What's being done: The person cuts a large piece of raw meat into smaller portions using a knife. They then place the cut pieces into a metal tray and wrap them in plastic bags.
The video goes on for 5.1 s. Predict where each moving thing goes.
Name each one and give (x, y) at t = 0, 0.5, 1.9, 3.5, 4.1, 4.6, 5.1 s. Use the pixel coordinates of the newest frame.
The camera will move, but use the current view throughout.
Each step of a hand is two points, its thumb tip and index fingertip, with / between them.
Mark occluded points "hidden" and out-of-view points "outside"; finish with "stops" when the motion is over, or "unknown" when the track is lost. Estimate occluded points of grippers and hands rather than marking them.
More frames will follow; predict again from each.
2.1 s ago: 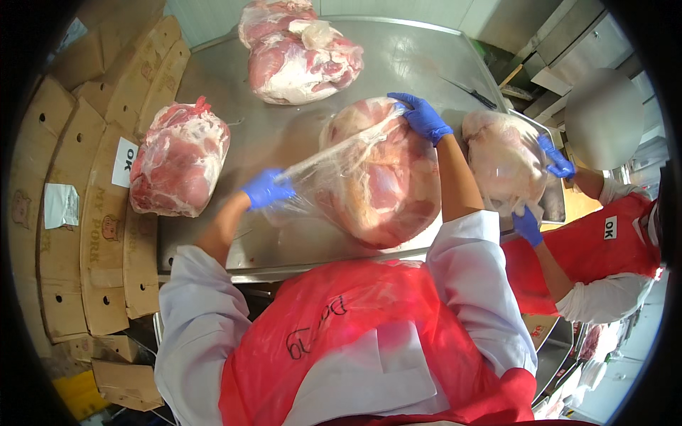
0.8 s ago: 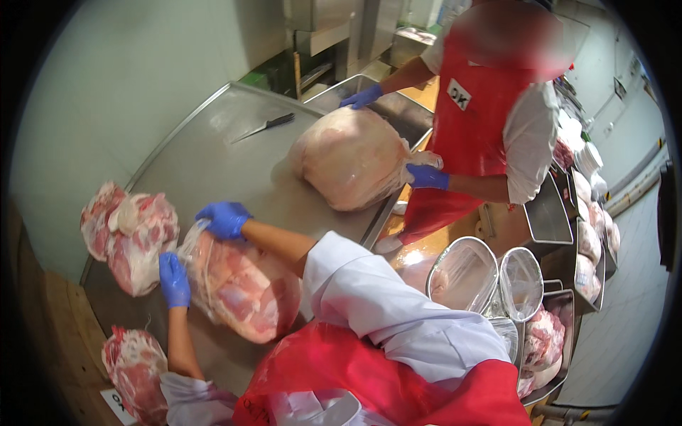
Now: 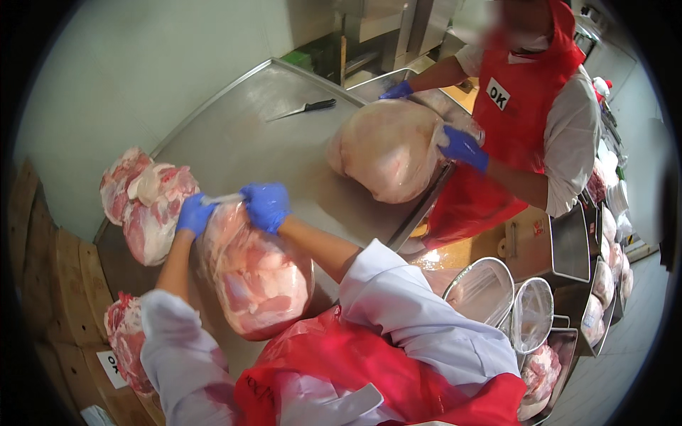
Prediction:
large raw pork leg with skin: (256, 272) (259, 267) (260, 263) (246, 301) (256, 292) (251, 301) (252, 297)
clear plastic wrap: (226, 229) (287, 240) (301, 301) (176, 303) (224, 303) (230, 325) (224, 328)
left hand: (211, 203)/(205, 205) (301, 200)/(305, 197) (293, 299)/(283, 296) (107, 291)/(104, 283) (238, 335)/(225, 329) (265, 361)/(258, 364) (255, 361)/(254, 360)
right hand: (248, 203)/(245, 200) (314, 229)/(319, 229) (332, 327)/(347, 333) (245, 305)/(222, 279) (278, 305)/(268, 262) (265, 316)/(249, 269) (264, 336)/(254, 333)

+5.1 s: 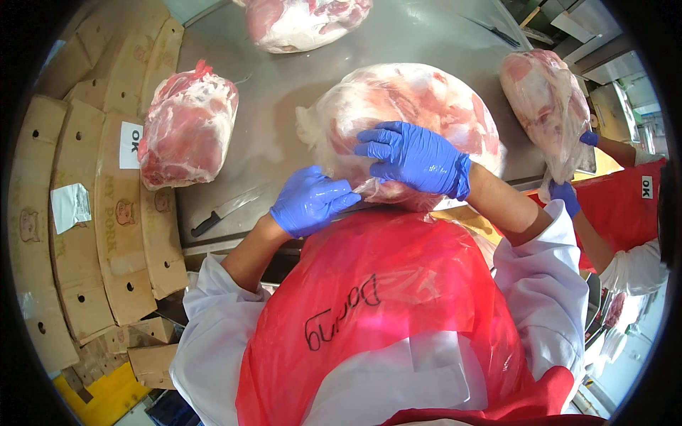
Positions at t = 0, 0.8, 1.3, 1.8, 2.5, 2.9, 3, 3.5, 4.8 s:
large raw pork leg with skin: (407, 130) (400, 129) (409, 139) (413, 138) (415, 91) (398, 83) (400, 91) (388, 120) (404, 118)
clear plastic wrap: (341, 144) (414, 117) (433, 144) (419, 125) (406, 21) (401, 11) outside (509, 127) (480, 154)
left hand: (348, 201)/(344, 201) (246, 135)/(239, 137) (333, 97)/(328, 109) (369, 78)/(383, 91) outside outside outside (448, 118)/(442, 84) (499, 112)/(479, 62)
right hand: (388, 179)/(375, 169) (551, 49)/(555, 50) (537, 112)/(535, 102) (457, 78)/(460, 80) (508, 42)/(496, 48) (529, 37)/(518, 38) (536, 27)/(528, 34) (605, 164)/(610, 154) (491, 181)/(509, 169)

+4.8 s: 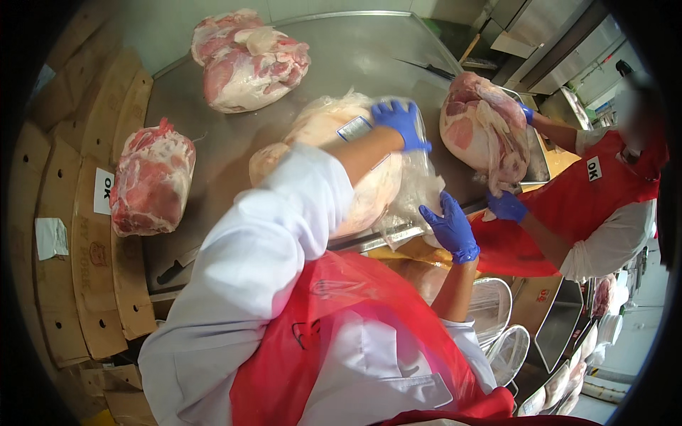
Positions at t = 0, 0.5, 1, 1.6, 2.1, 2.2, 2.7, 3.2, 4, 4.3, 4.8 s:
large raw pork leg with skin: (336, 165) (327, 172) (327, 179) (346, 155) (367, 160) (371, 157) (398, 170) (369, 192) (349, 192) (357, 197) (376, 194)
clear plastic wrap: (410, 186) (384, 164) (370, 142) (335, 40) (382, 45) (423, 54) (543, 129) (486, 200) (370, 223) (376, 231) (393, 228)
white and blue product label: (354, 129) (361, 144) (356, 164) hidden hidden hidden hidden hidden hidden hidden hidden
left hand: (424, 144)/(402, 100) (327, 104)/(322, 105) (332, 88)/(331, 97) outside (266, 36)/(267, 39) (315, 74)/(304, 72) (449, 130)/(439, 104) (395, 207)/(394, 194) (337, 252)/(327, 241) (423, 196)/(417, 182) (435, 197)/(429, 193)
right hand: (424, 209)/(443, 195) (409, 181)/(399, 188) (397, 160)/(381, 160) (510, 5)/(505, 24) outside (544, 2)/(544, 14) unknown

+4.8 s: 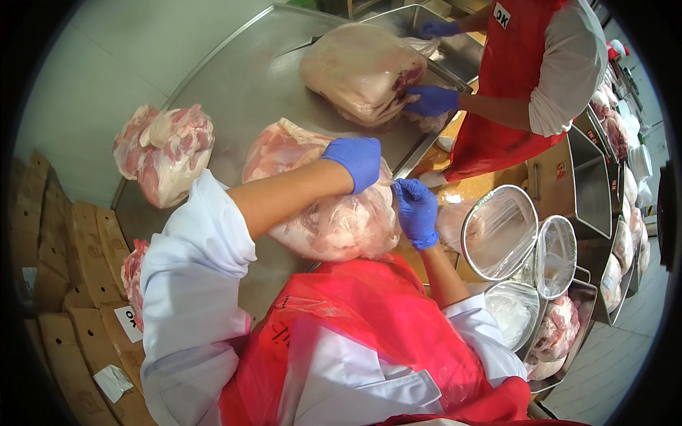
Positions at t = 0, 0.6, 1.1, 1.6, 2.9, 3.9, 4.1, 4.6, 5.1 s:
large raw pork leg with skin: (318, 194) (317, 185) (302, 202) (323, 193) (308, 181) (311, 185) (313, 185) (306, 189) (304, 190)
clear plastic wrap: (352, 213) (315, 225) (367, 211) (368, 227) (361, 226) (333, 249) (337, 252) (366, 218) hidden
left hand: (371, 161)/(365, 160) (142, 184)/(140, 169) (174, 242)/(179, 238) (281, 246)/(272, 227) (264, 244)/(255, 239) (256, 238)/(265, 228) (267, 233)/(278, 226) (262, 237)/(272, 232) (254, 242)/(263, 239)
right hand: (396, 188)/(399, 185) (407, 161)/(403, 180) (419, 171)/(410, 196) (404, 199)/(395, 226) (399, 220)/(384, 232) (381, 200)/(369, 203) (384, 203)/(377, 209) (371, 189)/(385, 173) (369, 177)/(367, 185)

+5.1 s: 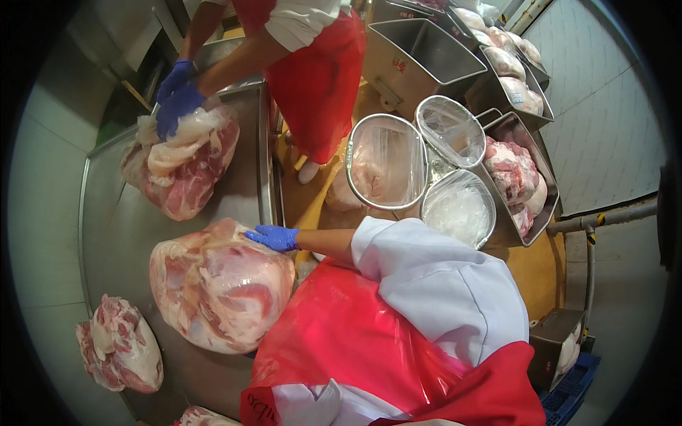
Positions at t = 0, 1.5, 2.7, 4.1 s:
large raw pork leg with skin: (221, 285) (184, 321) (189, 310) (192, 320)
clear plastic wrap: hidden (254, 313) (262, 293) (250, 306)
white and blue product label: hidden (195, 330) (231, 362) hidden
left hand: (230, 352)/(234, 344) (275, 362)/(279, 365) (226, 364)/(235, 345) (261, 327)/(251, 324)
right hand: (245, 236)/(253, 238) (225, 287)/(243, 291) (218, 234)/(222, 225) (237, 326)/(257, 323)

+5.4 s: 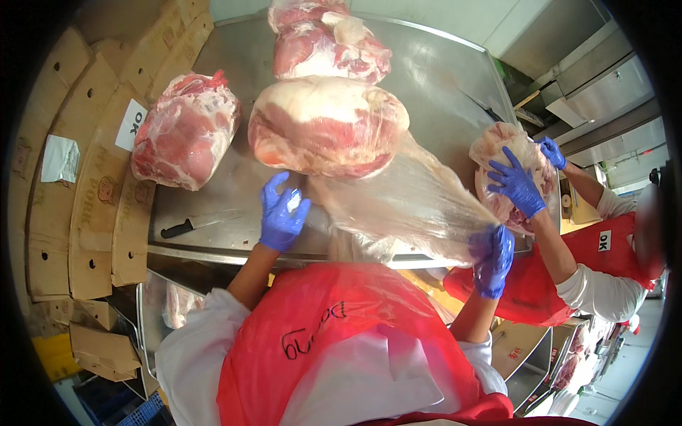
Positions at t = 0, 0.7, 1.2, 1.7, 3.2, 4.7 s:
large raw pork leg with skin: (327, 128) (347, 124) (346, 137) (326, 155) (341, 151) (320, 154)
clear plastic wrap: (405, 208) (449, 192) (427, 201) (395, 151) (412, 216) (365, 215)
white and blue product label: (293, 200) (316, 124) (242, 102) (180, 30) (276, 146) (293, 124)
left hand: (309, 205)/(298, 192) (318, 111)/(316, 110) (261, 82)/(261, 93) (207, 11)/(207, 26) (295, 170)/(276, 169) (311, 126)/(296, 109)
right hand: (493, 237)/(488, 231) (581, 254)/(589, 230) (571, 226)/(567, 216) (546, 201)/(534, 180) (505, 242)/(502, 255) (363, 171)/(374, 156)

